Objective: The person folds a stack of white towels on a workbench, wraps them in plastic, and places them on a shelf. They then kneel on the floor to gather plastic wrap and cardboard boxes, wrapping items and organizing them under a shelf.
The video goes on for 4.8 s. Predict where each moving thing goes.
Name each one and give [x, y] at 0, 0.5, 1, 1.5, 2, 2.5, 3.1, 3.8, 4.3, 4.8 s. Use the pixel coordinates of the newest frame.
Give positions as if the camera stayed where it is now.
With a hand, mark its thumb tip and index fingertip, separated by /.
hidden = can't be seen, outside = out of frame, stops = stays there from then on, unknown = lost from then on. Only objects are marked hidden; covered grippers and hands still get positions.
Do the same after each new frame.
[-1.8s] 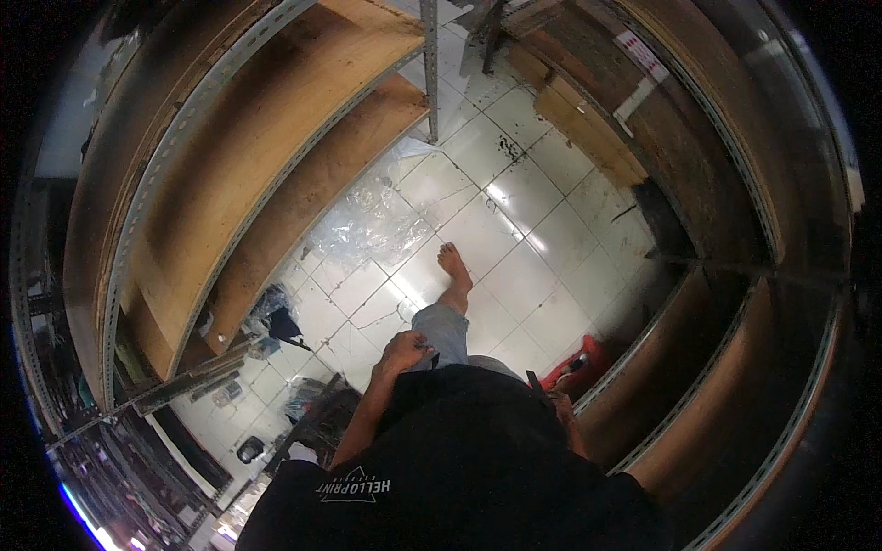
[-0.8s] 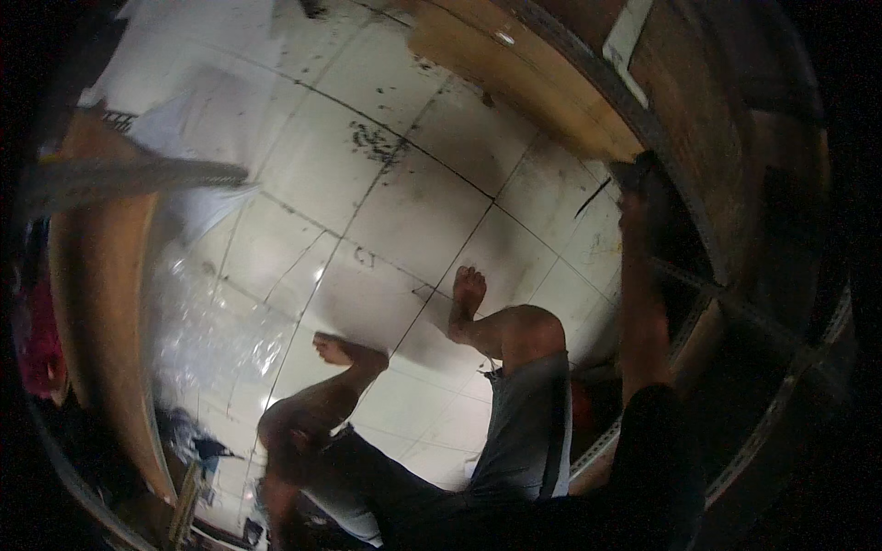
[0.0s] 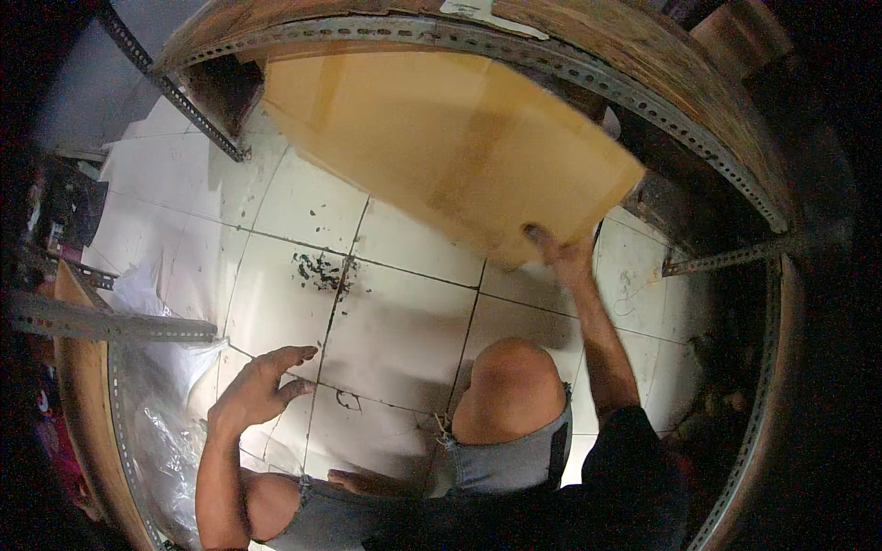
brown cardboard box: [448, 145] [427, 191] [446, 185] [461, 197] [470, 185] [480, 176] [423, 188] stops
small clear plastic sheet: hidden hidden hidden [484, 299] [559, 296] [518, 313] [649, 279] hidden hidden hidden
crumpled bundle of clear plastic: hidden [459, 151] [459, 151] [459, 151] [459, 151] [459, 151] [459, 151] [459, 151] [466, 157] [499, 183]
left hand: [313, 388]/[312, 350] [359, 342]/[329, 257] [454, 358]/[451, 255] [449, 350]/[395, 243] [455, 360]/[427, 250] [477, 332]/[453, 247] [460, 317]/[447, 246] [434, 330]/[424, 257] [447, 325]/[442, 253] [430, 336]/[421, 268]
right hand: [533, 225]/[547, 202] [404, 353]/[386, 303] [503, 256]/[509, 227] [476, 327]/[474, 304] [517, 275]/[541, 235] [484, 306]/[487, 272] [700, 290]/[698, 275] [487, 262]/[481, 244] [565, 162]/[565, 141] [548, 174]/[560, 145]

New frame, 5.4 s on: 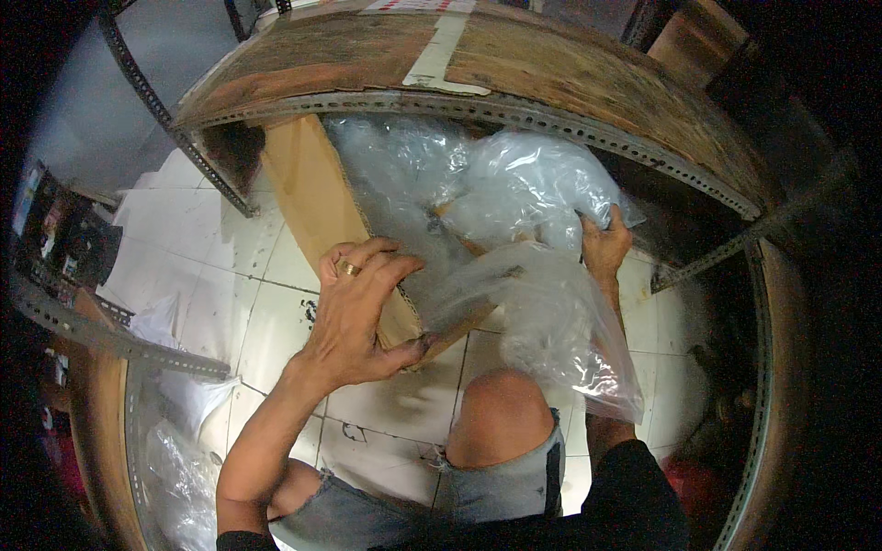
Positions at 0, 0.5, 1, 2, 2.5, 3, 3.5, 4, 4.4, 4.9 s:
crumpled bundle of clear plastic: [531, 193] [588, 231] [598, 287] [573, 367] [642, 379] [722, 260] [635, 279] [623, 344] [645, 335] [543, 489]
large clear plastic bag: hidden hidden hidden [611, 276] [704, 209] [835, 222] [701, 286] [511, 243] [391, 161] [303, 205]
left hand: [417, 341]/[417, 263] [417, 337]/[431, 262] [530, 272]/[521, 215] [618, 245]/[613, 244] [595, 227]/[509, 132] [621, 244]/[608, 206] [584, 190]/[560, 167] [338, 93]/[356, 107] [158, 134]/[181, 112] [87, 222]/[100, 192]
right hand: [583, 214]/[602, 206] [658, 238]/[651, 264] [663, 296]/[666, 287] [574, 343]/[580, 317] [774, 248]/[773, 230] [806, 295]/[789, 247] [694, 286]/[696, 270] [667, 350]/[676, 351] [655, 379]/[667, 382] [609, 320]/[661, 277]

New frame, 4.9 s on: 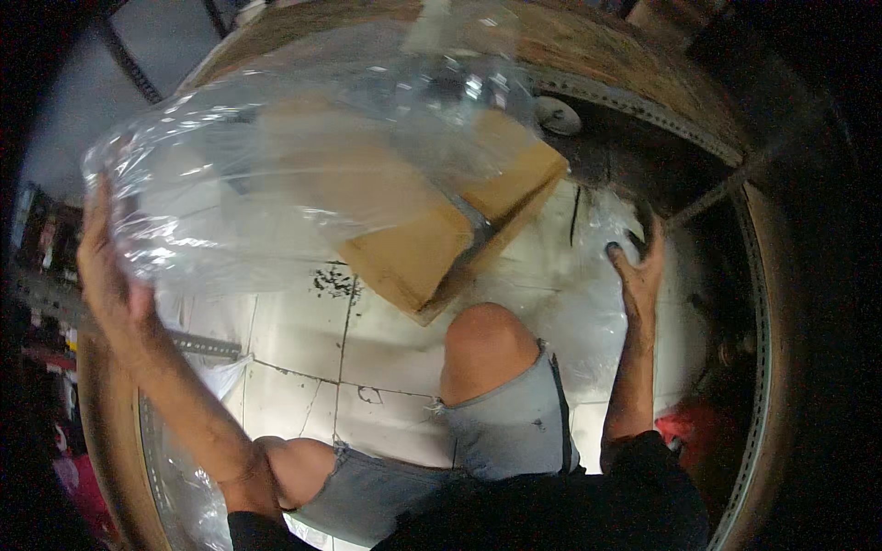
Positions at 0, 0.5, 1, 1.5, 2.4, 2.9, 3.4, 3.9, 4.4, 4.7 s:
crumpled bundle of clear plastic: [599, 289] [599, 289] [599, 289] [599, 289] [599, 289] [599, 289] [599, 289] [599, 289] [633, 291] [668, 336]
large clear plastic bag: [303, 172] [185, 165] [286, 282] [297, 301] [292, 313] [314, 330] stops
left hand: [100, 191]/[112, 165] [78, 322]/[45, 318] [223, 365]/[193, 343] [166, 353]/[158, 338] [310, 396]/[301, 401] [314, 419]/[311, 415] [333, 450]/[325, 449] [352, 395]/[345, 388] [456, 364]/[453, 349] [455, 374]/[439, 340]
right hand: [602, 249]/[647, 208] [318, 82]/[319, 43] [279, 203]/[256, 198] [276, 158]/[260, 164] [386, 302]/[384, 289] [389, 343]/[349, 314] [423, 370]/[395, 356] [569, 301]/[582, 267] [680, 302]/[677, 290] [716, 330]/[719, 313]

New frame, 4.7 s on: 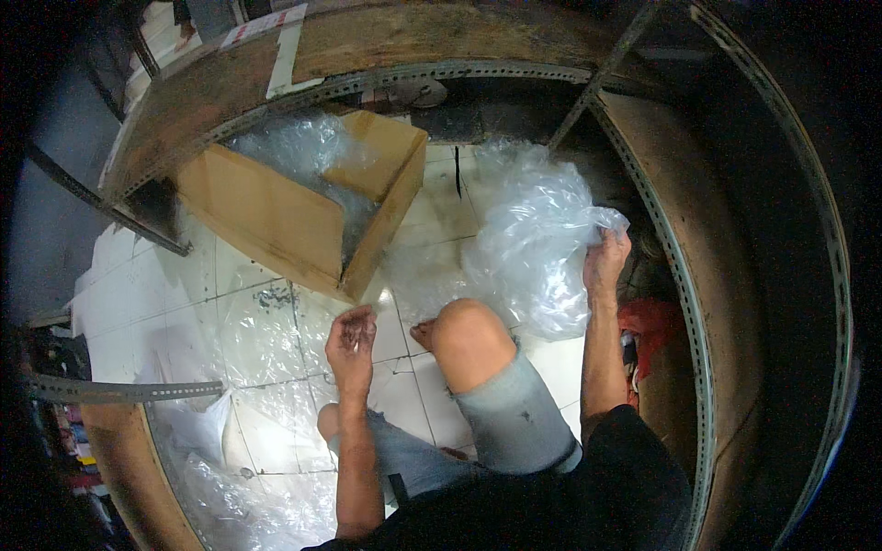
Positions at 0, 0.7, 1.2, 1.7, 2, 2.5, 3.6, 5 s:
small clear plastic sheet: [427, 275] [427, 275] [427, 275] [427, 275] [546, 255] [463, 214] hidden hidden
crumpled bundle of clear plastic: [537, 241] [276, 204] [366, 321] [294, 419] [285, 436] [287, 439] [379, 314] [382, 361]
large clear plastic bag: [269, 337] [269, 337] [269, 337] [269, 337] [269, 337] [269, 337] [269, 337] [258, 354]
clear plastic scrap: hidden [482, 248] [516, 177] stops
left hand: [379, 325]/[360, 304] [200, 303]/[228, 274] [327, 382]/[336, 368] [294, 434]/[301, 421] [290, 448]/[292, 434] [292, 451]/[289, 447] [421, 366]/[417, 331] [239, 337]/[238, 334]
right hand: [598, 225]/[595, 211] [522, 229]/[507, 210] [415, 331]/[394, 310] [495, 312]/[502, 273] [564, 276]/[561, 278] [445, 262]/[468, 231] [441, 323]/[437, 292] [397, 324]/[383, 311]

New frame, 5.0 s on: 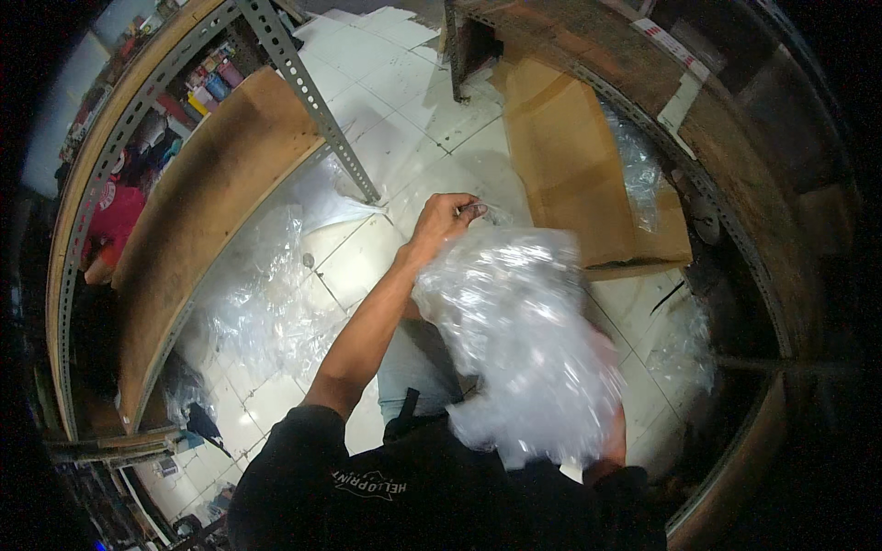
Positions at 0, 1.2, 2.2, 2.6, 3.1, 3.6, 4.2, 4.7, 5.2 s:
crumpled bundle of clear plastic: [524, 344] [469, 264] hidden hidden hidden hidden hidden hidden hidden
large clear plastic bag: [462, 234] [524, 285] [510, 287] [465, 290] [468, 308] [469, 299] [469, 299] [488, 272] [516, 287]
clear plastic scrap: [685, 347] [685, 347] [656, 336] [528, 306] [509, 324] hidden hidden hidden hidden
crinkled clear plastic sheet: [289, 337] [289, 337] [289, 337] [289, 337] [289, 337] [319, 338] [516, 336] [526, 302] [490, 294]
left hand: [472, 212]/[470, 208] [472, 314]/[481, 303] [497, 299]/[490, 282] [499, 312]/[500, 302] [483, 320]/[490, 295] [334, 357]/[328, 357] [485, 380]/[483, 327] [482, 302]/[483, 294] [506, 320]/[507, 297]
right hand: [548, 334]/[547, 315] [447, 261]/[463, 241] [640, 347]/[642, 340] [471, 330]/[469, 314] [488, 346]/[487, 329] [554, 377]/[549, 346] [551, 352]/[575, 322] [514, 338]/[528, 325] [446, 304]/[446, 287]

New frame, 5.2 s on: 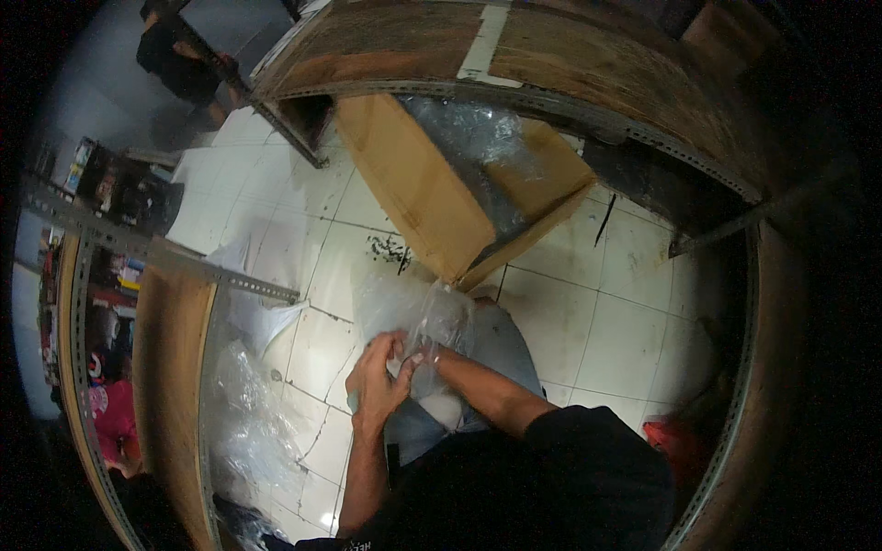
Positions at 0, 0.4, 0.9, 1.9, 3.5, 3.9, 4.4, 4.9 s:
brown cardboard box: [462, 179] [461, 185] [458, 185] [461, 180] [426, 171] stops
clear plastic bag: hidden hidden [480, 148] [503, 145] [554, 163] [627, 215] [734, 301] [739, 316]
left hand: [414, 359]/[404, 338] [466, 255]/[440, 201] [425, 238]/[401, 204] [424, 241]/[412, 198] [537, 233]/[487, 167] [533, 209]/[463, 130] [635, 276]/[636, 198] [631, 262]/[673, 240]
right hand: [398, 353]/[391, 338] [475, 332]/[465, 316] [428, 255]/[421, 224] [540, 185]/[553, 172] [652, 252]/[636, 228] [763, 266]/[767, 246] [791, 333]/[805, 308] [806, 360]/[826, 344]

